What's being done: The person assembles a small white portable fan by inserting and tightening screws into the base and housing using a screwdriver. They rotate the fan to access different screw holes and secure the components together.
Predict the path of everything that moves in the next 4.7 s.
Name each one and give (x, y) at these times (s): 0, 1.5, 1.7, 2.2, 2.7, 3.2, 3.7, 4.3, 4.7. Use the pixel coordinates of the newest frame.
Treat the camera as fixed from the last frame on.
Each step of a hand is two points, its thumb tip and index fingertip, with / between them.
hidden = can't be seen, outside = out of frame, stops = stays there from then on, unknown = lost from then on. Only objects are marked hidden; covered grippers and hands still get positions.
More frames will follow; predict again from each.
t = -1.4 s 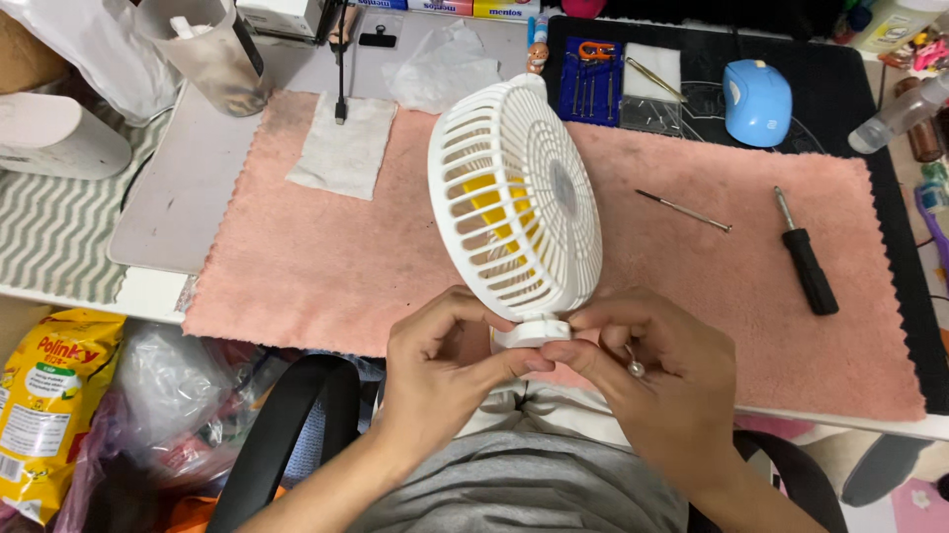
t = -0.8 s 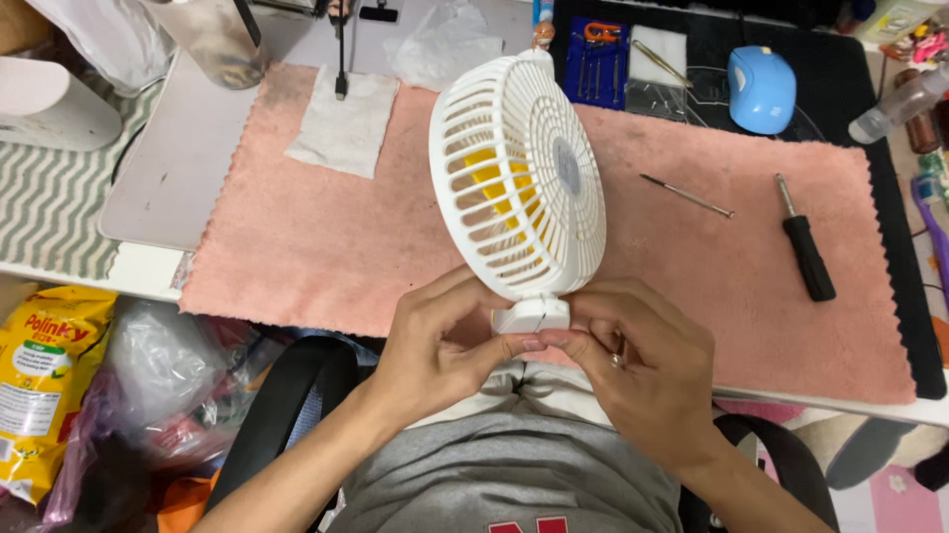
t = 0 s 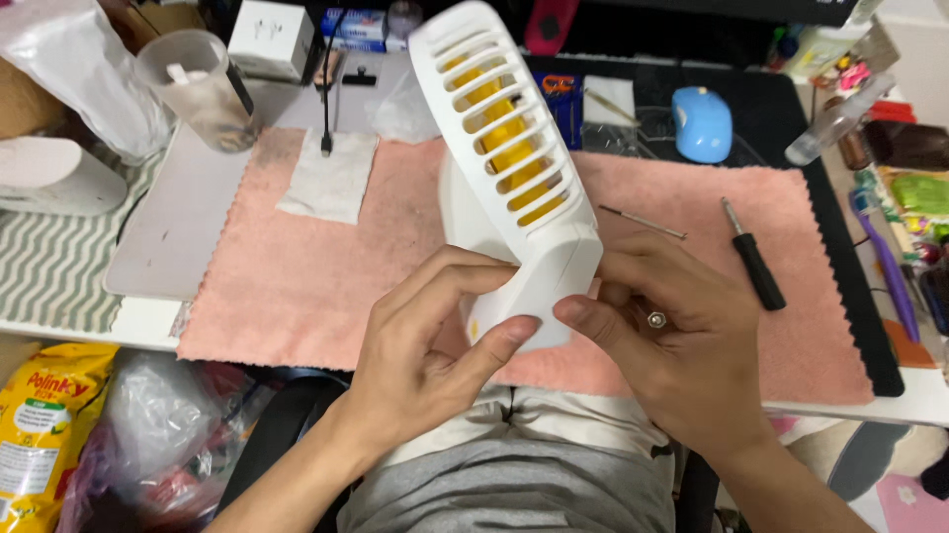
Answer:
small white portable fan with yellow blades: (515, 190) (459, 218) (492, 221) (496, 233) (490, 247) (467, 228) (456, 190) (448, 199) (417, 209)
silver precision screwdriver: (651, 315) (578, 273) (573, 293) (594, 301) (570, 299) (547, 297) (674, 211) (627, 195) (608, 199)
left hand: (529, 325)/(519, 284) (387, 146)/(427, 133) (449, 205)/(492, 203) (500, 315)/(503, 262) (453, 296)/(469, 322) (410, 278)/(446, 298) (392, 214)/(416, 217) (371, 219)/(413, 230) (308, 194)/(374, 237)
right hand: (556, 301)/(570, 284) (510, 292)/(526, 246) (501, 324)/(537, 309) (554, 358)/(551, 313) (514, 300)/(536, 330) (488, 313)/(524, 304) (726, 174)/(642, 178) (638, 195)/(607, 204) (621, 172)/(582, 229)

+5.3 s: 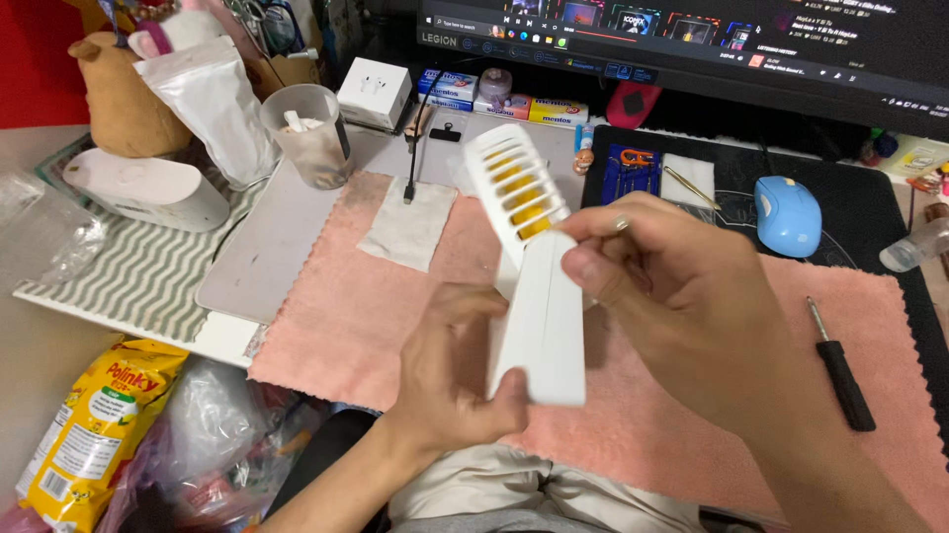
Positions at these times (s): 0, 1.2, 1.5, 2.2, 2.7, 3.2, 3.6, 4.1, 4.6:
small white portable fan with yellow blades: (531, 259) (514, 265) (509, 267) (503, 269) (492, 270) (493, 265) (485, 260) (487, 249) (497, 261)
silver precision screwdriver: (620, 228) (624, 387) (624, 383) (639, 386) (622, 391) (547, 299) (519, 303) (504, 303) (534, 306)
left hand: (516, 368)/(493, 306) (528, 368)/(510, 352) (529, 366)/(508, 349) (535, 352)/(522, 339) (541, 349)/(515, 339) (547, 349)/(519, 338) (547, 349)/(513, 340) (548, 349)/(502, 343) (544, 354)/(521, 342)
right hand: (575, 262)/(554, 239) (546, 357)/(547, 345) (546, 355)/(549, 343) (659, 374)/(606, 345) (640, 396)/(603, 378) (536, 284)/(538, 320) (498, 297)/(535, 333) (484, 300)/(564, 323) (517, 310)/(596, 329)

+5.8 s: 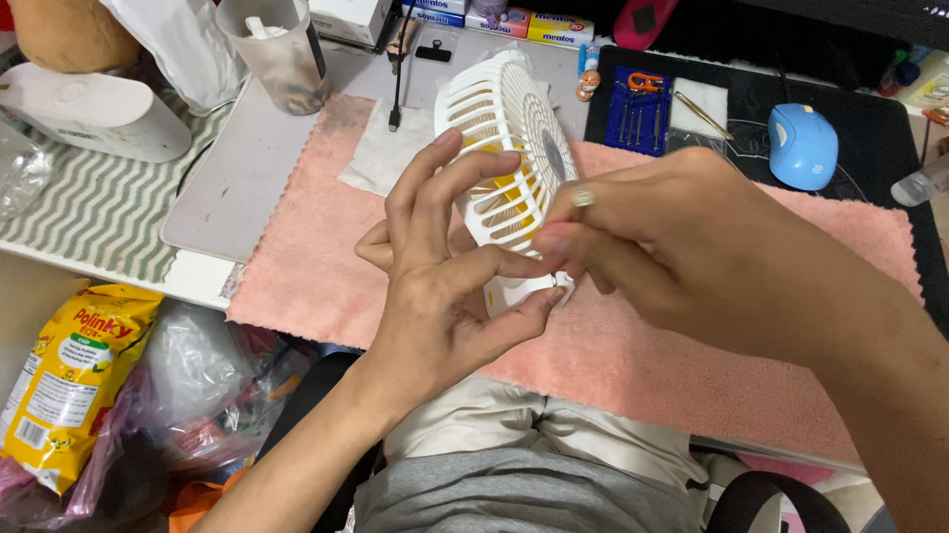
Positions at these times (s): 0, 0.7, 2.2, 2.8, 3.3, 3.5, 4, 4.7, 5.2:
small white portable fan with yellow blades: (509, 175) (519, 176) (520, 178) (507, 180) (428, 180) (450, 204) (543, 192) (559, 210) (568, 221)
silver precision screwdriver: (571, 232) (615, 228) (607, 243) (614, 196) (702, 231) (615, 267) (731, 257) (705, 299) (711, 313)
left hand: (563, 291)/(555, 271) (569, 287)/(551, 274) (561, 285)/(545, 274) (546, 283)/(535, 269) (335, 128)/(331, 108) (292, 98)/(325, 94) (383, 153)/(430, 151) (486, 293)/(470, 140) (476, 284)/(453, 169)
right hand: (547, 235)/(586, 274) (613, 213)/(577, 256) (606, 234)/(572, 268) (610, 181)/(593, 239) (680, 230)/(638, 227) (544, 337)/(591, 195) (605, 296)/(716, 144) (600, 253)/(671, 182) (577, 280)/(676, 191)

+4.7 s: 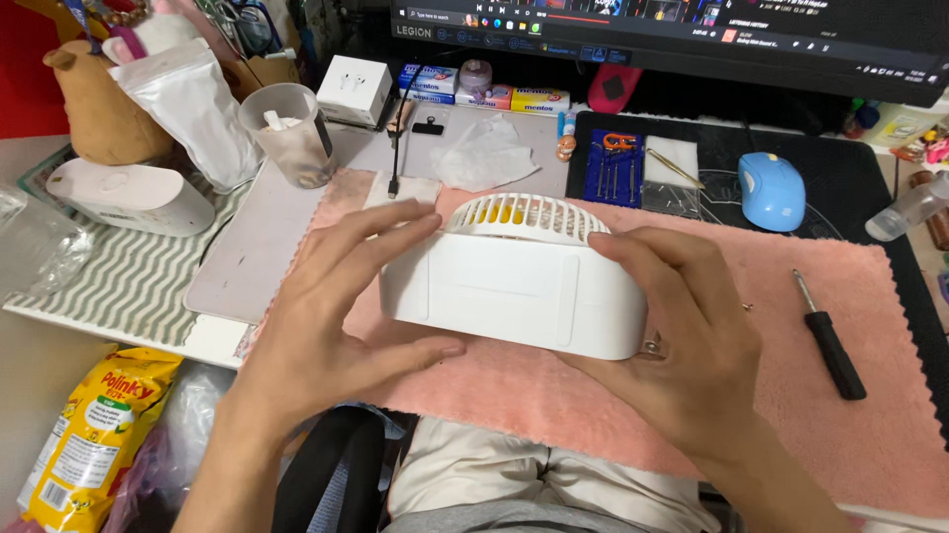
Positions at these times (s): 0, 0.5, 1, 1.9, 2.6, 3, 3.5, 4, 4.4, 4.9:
small white portable fan with yellow blades: (516, 274) (527, 283) (512, 294) (578, 272) (577, 289) (570, 307) (567, 311) (572, 332) (537, 319) (525, 319)
silver precision screwdriver: (651, 346) (656, 360) (631, 378) (749, 320) (828, 277) (766, 297) (749, 307) (742, 334) (707, 376) (602, 388)
left hand: (457, 349)/(434, 223) (451, 341)/(425, 244) (433, 347)/(402, 261) (539, 345)/(494, 208) (519, 333)/(479, 231) (504, 334)/(471, 260) (504, 333)/(470, 267) (490, 394)/(482, 361) (460, 388)/(451, 346) (469, 401)/(437, 352)
right hand: (561, 308)/(607, 247) (542, 333)/(611, 255) (521, 358)/(586, 283) (618, 350)/(708, 246) (928, 246)/(819, 271) (783, 290)/(720, 292) (737, 304)/(713, 323) (750, 328)/(703, 347) (703, 374)/(669, 378) (595, 390)/(581, 387)

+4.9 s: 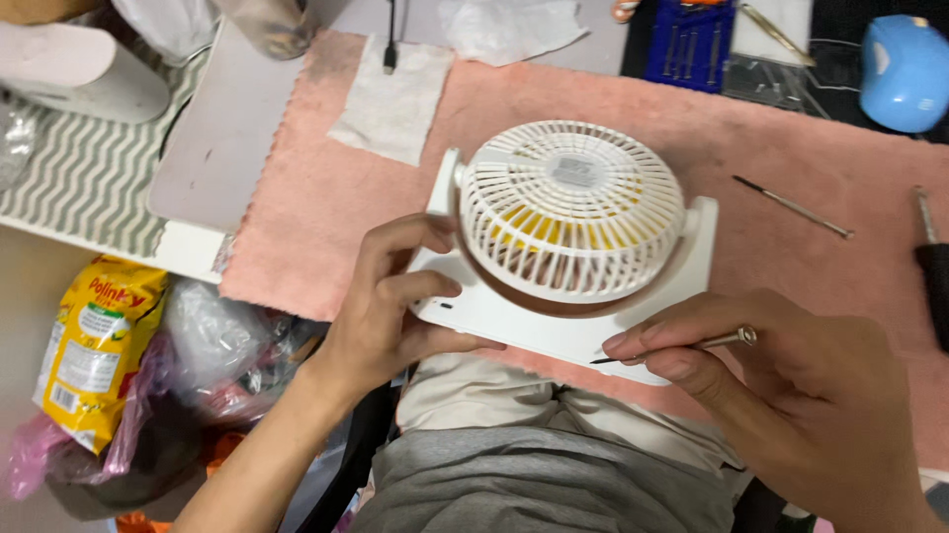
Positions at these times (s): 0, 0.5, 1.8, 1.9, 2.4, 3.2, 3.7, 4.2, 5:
small white portable fan with yellow blades: (566, 244) (535, 236) (546, 239) (546, 238) (550, 262) (553, 258) (576, 205) (588, 198) (619, 278)
silver precision screwdriver: (675, 349) (558, 331) (533, 309) (532, 315) (716, 351) (856, 370) (817, 295) (739, 376) (705, 493)
left hand: (486, 344)/(446, 284) (469, 356)/(384, 173) (484, 353)/(440, 193) (483, 354)/(438, 191) (428, 303)/(431, 173) (393, 223)/(419, 199) (426, 170)/(475, 167) (384, 107)/(465, 63) (606, 509)/(598, 456)
right hand: (664, 352)/(643, 344) (552, 334)/(538, 319) (513, 313)/(538, 326) (515, 322)/(534, 332) (705, 330)/(669, 304) (774, 363)/(765, 322) (700, 346)/(775, 196) (575, 443)/(632, 235) (587, 442)/(595, 437)

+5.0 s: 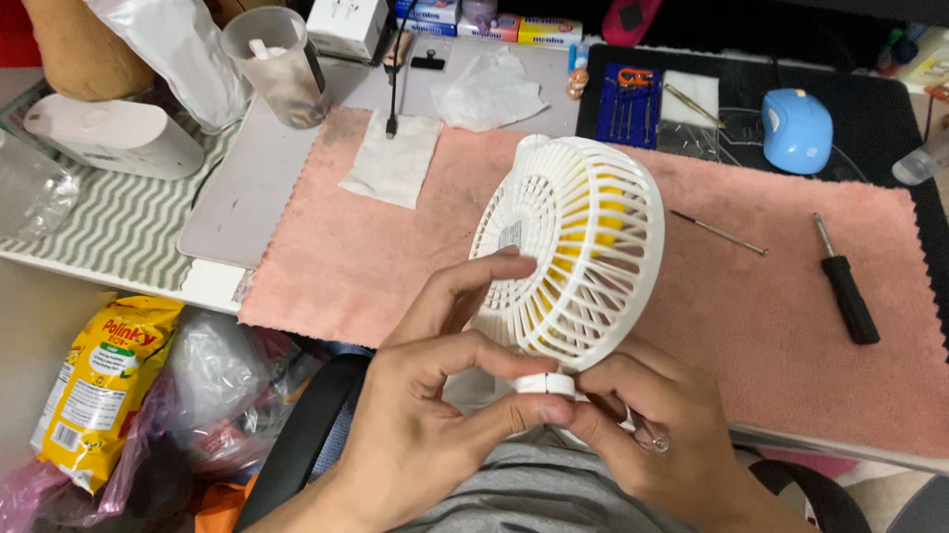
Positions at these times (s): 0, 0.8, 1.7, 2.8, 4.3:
small white portable fan with yellow blades: (566, 264) (578, 282) (568, 276) (567, 279) (527, 269)
silver precision screwdriver: (647, 431) (644, 470) (673, 499) (624, 468) (628, 405)
left hand: (561, 408)/(554, 372) (554, 434)/(525, 395) (552, 422)/(528, 421) (561, 423)/(512, 432) (511, 401)/(495, 382)
right hand: (557, 402)/(563, 398) (574, 418)/(570, 407) (587, 411)/(573, 398) (599, 429)/(580, 401) (537, 394)/(555, 311)

